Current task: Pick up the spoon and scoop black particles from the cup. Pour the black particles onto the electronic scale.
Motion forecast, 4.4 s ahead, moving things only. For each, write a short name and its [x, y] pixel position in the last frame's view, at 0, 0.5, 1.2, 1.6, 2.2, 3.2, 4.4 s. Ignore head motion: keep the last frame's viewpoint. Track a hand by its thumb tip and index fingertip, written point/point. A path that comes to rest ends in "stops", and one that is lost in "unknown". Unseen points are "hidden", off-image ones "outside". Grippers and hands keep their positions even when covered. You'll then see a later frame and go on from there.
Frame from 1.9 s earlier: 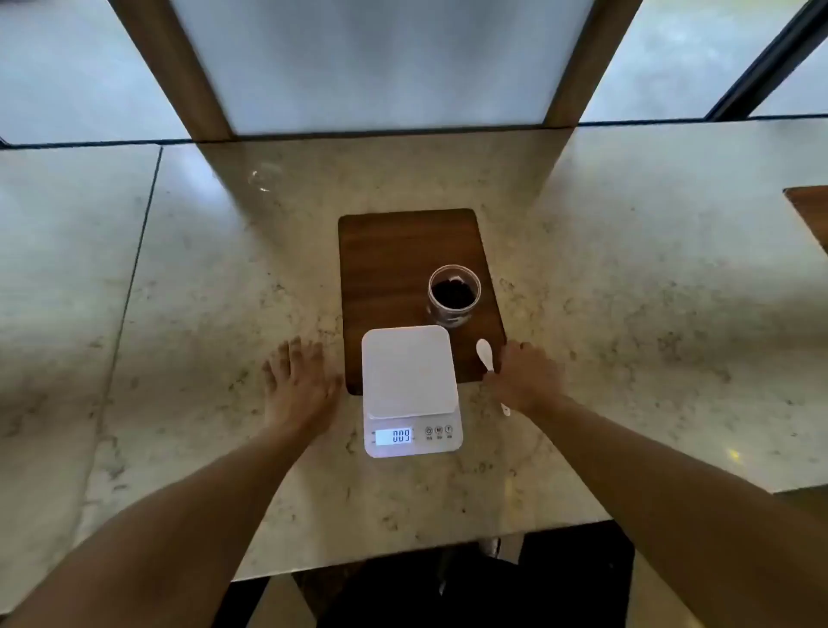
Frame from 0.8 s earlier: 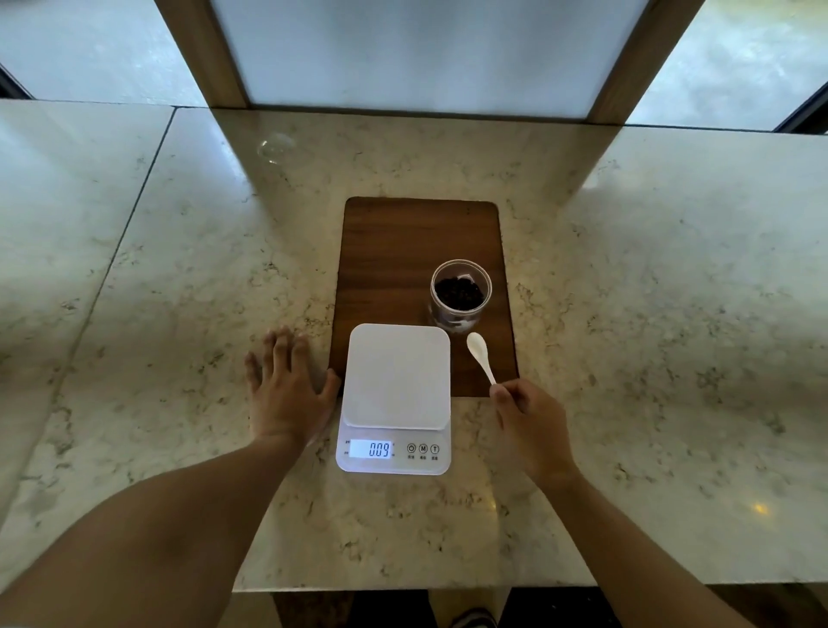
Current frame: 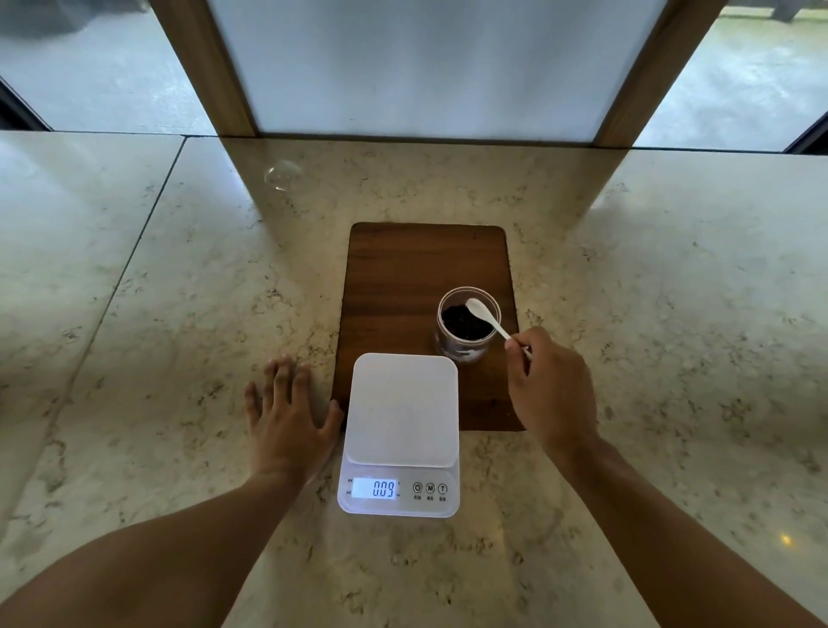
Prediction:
white plastic spoon: [499, 329] [486, 329] [491, 314] [484, 325] [485, 331] [490, 328] [445, 406]
right hand: [513, 341]/[515, 350] [498, 331]/[504, 339] [505, 314]/[514, 321] [499, 316]/[509, 330] [502, 328]/[513, 357] [512, 326]/[506, 346] [473, 404]/[466, 427]

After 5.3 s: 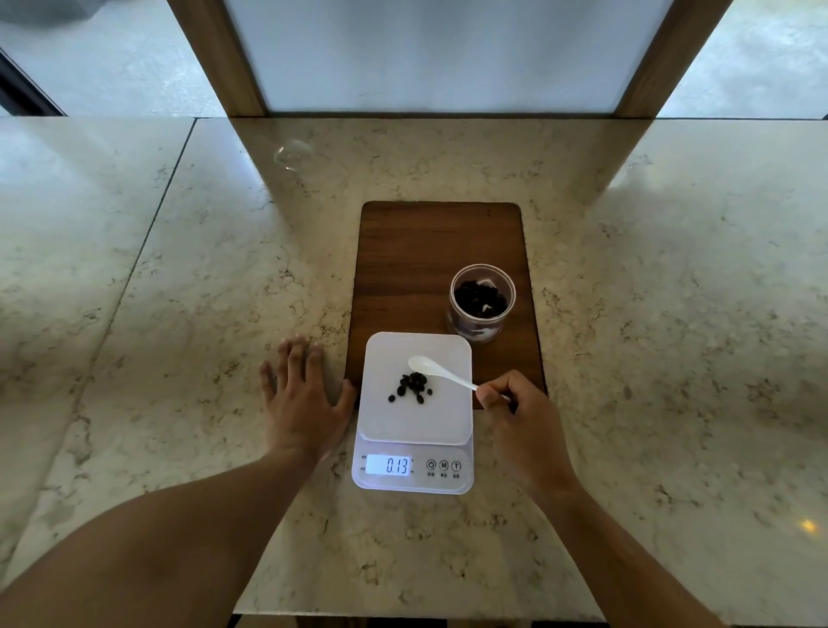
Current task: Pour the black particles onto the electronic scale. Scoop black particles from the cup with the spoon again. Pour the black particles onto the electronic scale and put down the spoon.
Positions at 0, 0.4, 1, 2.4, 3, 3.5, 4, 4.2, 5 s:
white plastic spoon: [454, 378] [487, 336] [502, 293] [496, 304] [499, 304] [500, 307] [507, 306] [497, 314] [450, 385]
right hand: [485, 389]/[486, 406] [512, 347]/[510, 364] [516, 293]/[520, 304] [516, 298]/[521, 323] [520, 298]/[516, 322] [524, 301]/[518, 324] [535, 304]/[528, 328] [527, 311]/[520, 336] [479, 382]/[484, 404]

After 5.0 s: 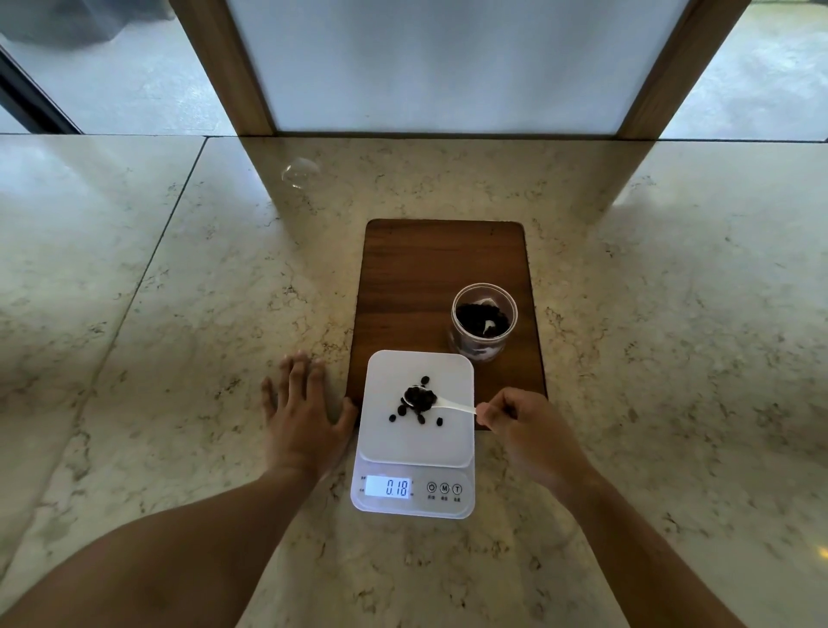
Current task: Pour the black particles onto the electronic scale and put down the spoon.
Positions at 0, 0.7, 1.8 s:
white plastic spoon: [452, 405] [458, 387] [517, 404]
right hand: [480, 403]/[485, 425] [489, 395]/[494, 412] [524, 426]/[531, 443]

